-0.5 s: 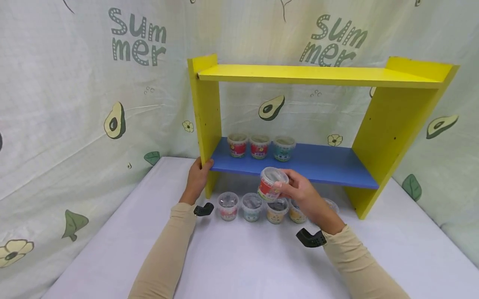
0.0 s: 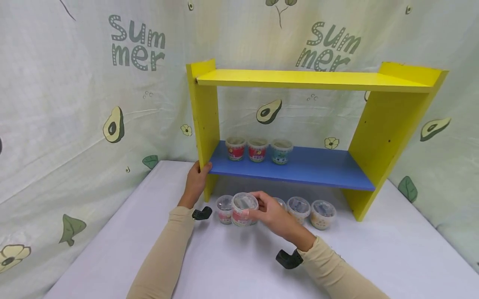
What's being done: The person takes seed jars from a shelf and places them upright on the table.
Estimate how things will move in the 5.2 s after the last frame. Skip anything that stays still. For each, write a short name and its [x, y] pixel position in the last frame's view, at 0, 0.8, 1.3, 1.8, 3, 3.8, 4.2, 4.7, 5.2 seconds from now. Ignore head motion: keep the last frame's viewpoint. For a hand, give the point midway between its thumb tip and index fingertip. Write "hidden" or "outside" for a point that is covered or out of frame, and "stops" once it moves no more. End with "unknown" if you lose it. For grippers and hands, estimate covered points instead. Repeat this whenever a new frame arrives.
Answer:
red-label seed jar: [244, 208] [227, 231] [225, 232] [225, 232] [224, 229] stops
right hand: [246, 207] [226, 229] [224, 231] [225, 233] [228, 228] [229, 228] [230, 227] [241, 225] [273, 186]

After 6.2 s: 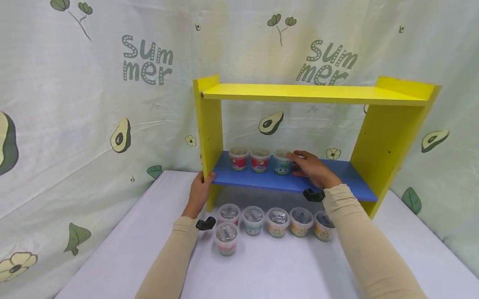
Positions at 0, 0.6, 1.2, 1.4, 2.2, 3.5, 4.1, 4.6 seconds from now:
teal-label seed jar: [282, 162] [282, 162] [285, 162] [287, 162] [291, 162] [292, 168] [292, 171] [288, 178]
right hand: [293, 152] [290, 154] [292, 153] [294, 153] [298, 154] [300, 158] [299, 163] [295, 172]

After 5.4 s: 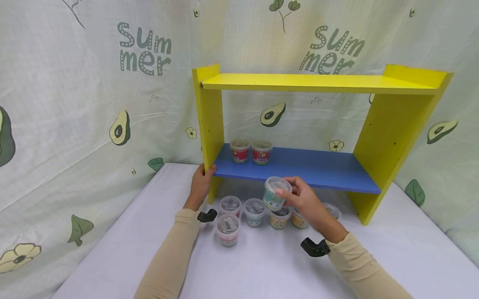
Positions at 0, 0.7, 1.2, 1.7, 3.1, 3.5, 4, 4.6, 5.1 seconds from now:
teal-label seed jar: [276, 194] [269, 206] [262, 216] [258, 228] [254, 232] stops
right hand: [281, 188] [272, 201] [266, 212] [261, 221] [256, 229] [256, 228] [257, 226] [257, 226] [266, 219]

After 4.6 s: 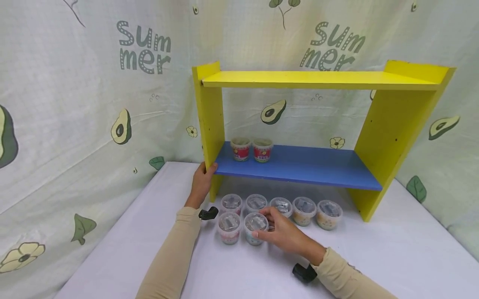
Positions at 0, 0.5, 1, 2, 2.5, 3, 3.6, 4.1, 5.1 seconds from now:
red-label seed jar: [262, 150] [262, 150] [262, 150] [262, 150] [262, 150] [262, 150] [262, 150] [263, 150] [273, 148]
right hand: [258, 224] [267, 217] [276, 199] [280, 157] [281, 152] [280, 149] [271, 145] [268, 144] [278, 141]

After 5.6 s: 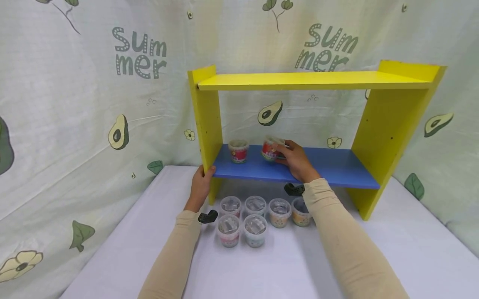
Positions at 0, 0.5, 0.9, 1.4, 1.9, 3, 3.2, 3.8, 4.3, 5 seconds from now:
red-label seed jar: [272, 149] [273, 150] [279, 153] [287, 156] [286, 162] [288, 182] [288, 185] [288, 195] [285, 210] [285, 225]
right hand: [277, 142] [279, 143] [285, 147] [293, 150] [292, 158] [294, 178] [295, 182] [295, 191] [292, 205] [290, 220]

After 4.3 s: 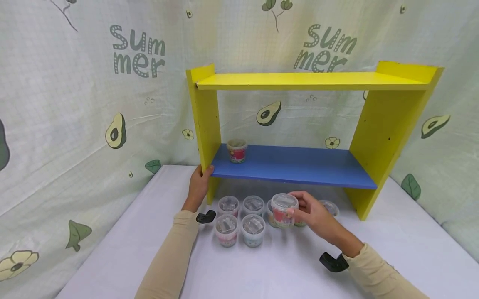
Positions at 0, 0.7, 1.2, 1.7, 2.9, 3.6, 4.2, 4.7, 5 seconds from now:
red-label seed jar: [284, 210] [284, 225] [281, 230] stops
right hand: [290, 205] [288, 220] [286, 224] [285, 227] [284, 229] [285, 226] [292, 216] [288, 187] [282, 170]

